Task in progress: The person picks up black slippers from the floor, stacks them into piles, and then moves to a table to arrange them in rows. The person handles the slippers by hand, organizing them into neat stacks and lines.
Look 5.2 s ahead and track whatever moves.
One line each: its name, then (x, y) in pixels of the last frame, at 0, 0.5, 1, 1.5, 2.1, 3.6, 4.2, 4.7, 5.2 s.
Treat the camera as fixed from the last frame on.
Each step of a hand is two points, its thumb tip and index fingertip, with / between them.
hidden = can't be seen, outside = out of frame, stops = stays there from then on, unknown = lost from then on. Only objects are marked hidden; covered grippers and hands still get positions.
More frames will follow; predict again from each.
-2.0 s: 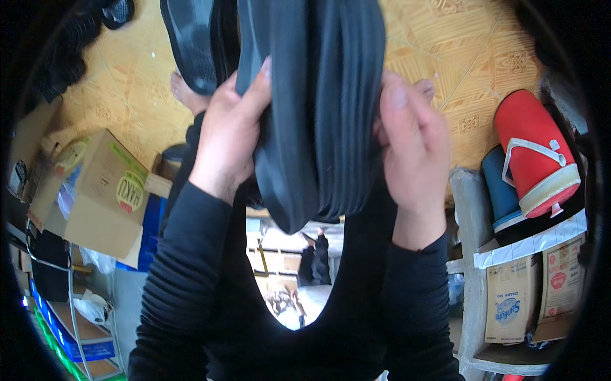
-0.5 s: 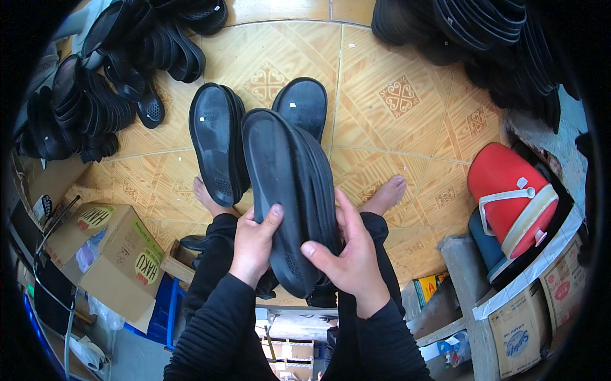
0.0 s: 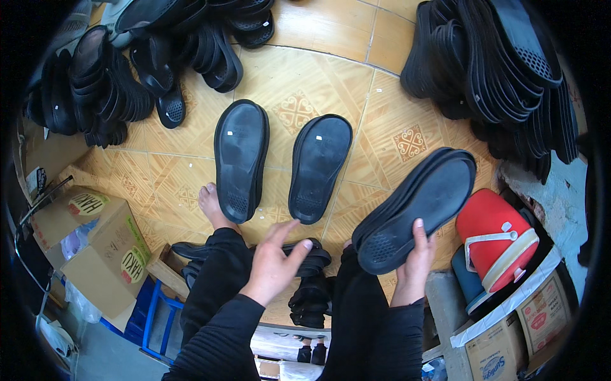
stack of black slipper soles: (415, 210) (404, 175) stops
stack of black slipper soles: (320, 168) (320, 168) (322, 167) (334, 190) (303, 260) (328, 274) (356, 156) (359, 164) (359, 164)
stack of black slipper soles: (242, 160) (242, 160) (242, 160) (242, 160) (242, 160) (242, 160) (242, 160) (248, 163) (209, 275)
single black slipper sole: (239, 160) (236, 154) (224, 155) (328, 189) hidden hidden hidden hidden hidden
left hand: (308, 244)/(297, 224) (250, 177)/(206, 160) (229, 192)/(221, 172) (306, 191)/(265, 163) (281, 240)/(302, 239) (311, 272)/(297, 250) (334, 172)/(310, 142) (239, 172)/(226, 161) (220, 306)/(209, 272)
right hand: (420, 220)/(420, 211) (415, 182)/(429, 182) (308, 182)/(331, 164) (326, 203)/(340, 187) (315, 283)/(333, 248) (316, 300)/(334, 255) (367, 249)/(376, 235) (281, 311)/(285, 298) (264, 333)/(264, 292)

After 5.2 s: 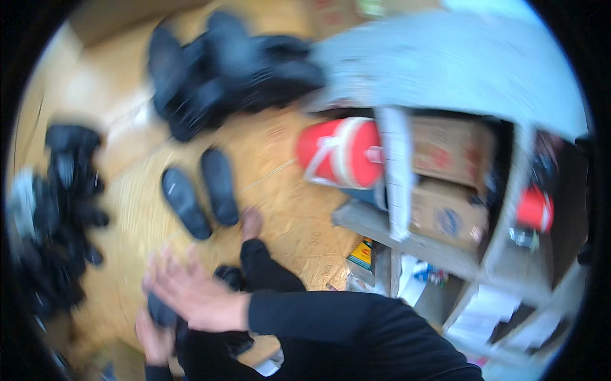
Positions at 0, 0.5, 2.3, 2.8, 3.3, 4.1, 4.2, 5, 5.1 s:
stack of black slipper soles: (161, 310) hidden (381, 356) (398, 322) (394, 271) (379, 224) (378, 227) (392, 306) (348, 271)
left hand: (174, 320)/(155, 303) outside outside outside outside outside outside (385, 336)/(378, 281) (361, 297)/(327, 249)
right hand: (193, 314)/(159, 281) (257, 362)/(251, 340) (387, 366)/(395, 356) (406, 333)/(413, 322) (407, 279)/(410, 268) (406, 239)/(395, 234) (405, 246)/(394, 238) (451, 297)/(464, 260) (438, 252)/(439, 225)

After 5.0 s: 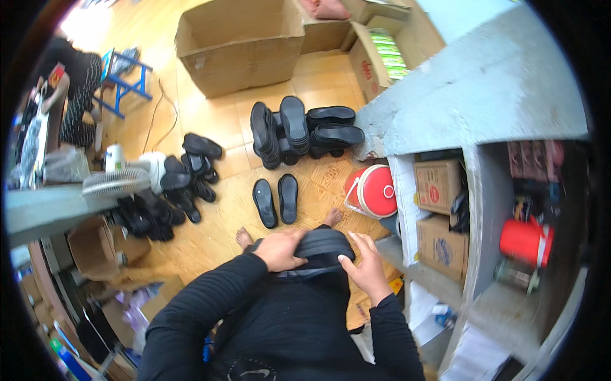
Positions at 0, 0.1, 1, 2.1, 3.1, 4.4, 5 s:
stack of black slipper soles: (315, 252) (313, 235) (322, 197) stops
tall stack of black slipper soles: (337, 136) (337, 136) (337, 136) (335, 136) (339, 157) (271, 229) (279, 222)
left hand: (303, 262)/(304, 231) (305, 245)/(296, 219) (318, 198)/(310, 193) (338, 134)/(329, 121) (337, 157)/(331, 142) (263, 231)/(269, 230) (264, 222)/(270, 224)
right hand: (346, 258)/(353, 235) (359, 239)/(362, 224) (291, 243)/(290, 237) (293, 211)/(293, 211) (331, 201)/(327, 205) (293, 216)/(287, 222) (290, 223)/(291, 216)

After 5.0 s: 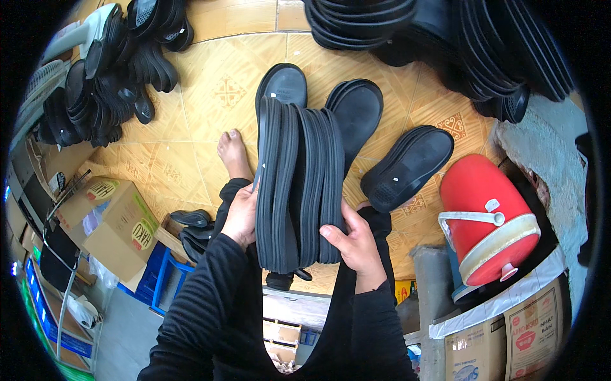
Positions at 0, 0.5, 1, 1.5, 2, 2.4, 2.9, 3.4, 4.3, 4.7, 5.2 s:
tall stack of black slipper soles: (300, 184) (325, 182) (433, 192) (535, 122) (523, 29) stops
left hand: (263, 178)/(277, 185) (289, 171)/(299, 185) (457, 217)/(442, 164) (537, 122)/(530, 88) (556, 117)/(559, 94) (332, 239)/(327, 233) (299, 257)/(303, 254) (343, 265)/(347, 255) (337, 255)/(345, 244) (320, 240)/(329, 228) (312, 232)/(322, 217)
right hand: (320, 230)/(331, 192) (351, 228)/(351, 197) (438, 218)/(424, 200) (424, 199)/(422, 178) (406, 200)/(405, 183) (353, 205)/(356, 195) (328, 209)/(336, 200) (456, 128)/(459, 111) (393, 105)/(388, 83) (355, 103)/(341, 76) (331, 87)/(329, 43)

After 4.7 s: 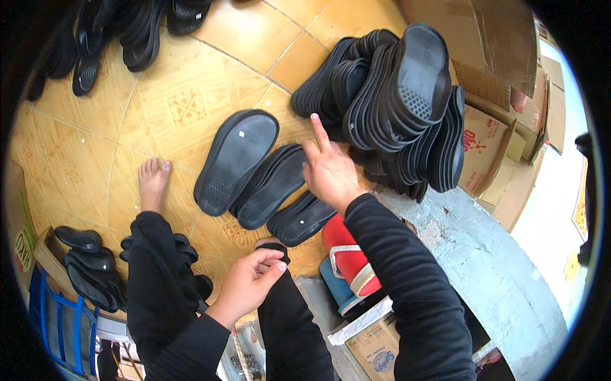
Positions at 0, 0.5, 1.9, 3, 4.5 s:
stack of black slipper soles: (270, 186) (270, 186) (270, 186) (287, 224) (288, 207)
left hand: (282, 267)/(282, 258) (283, 260)/(280, 249) (280, 291)/(272, 278) (271, 252)/(261, 239) (273, 254)/(260, 237)
right hand: (311, 165)/(309, 143) (346, 167)/(357, 142) (250, 170)/(264, 173) (295, 231)/(282, 223) (295, 211)/(287, 208)

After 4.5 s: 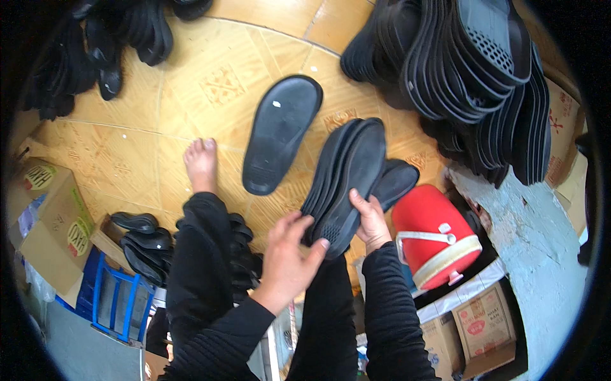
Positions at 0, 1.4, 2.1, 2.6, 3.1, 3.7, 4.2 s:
stack of black slipper soles: (346, 186) (345, 148) stops
left hand: (321, 243)/(308, 222) (158, 333)/(167, 317) (64, 303)/(69, 295) unknown

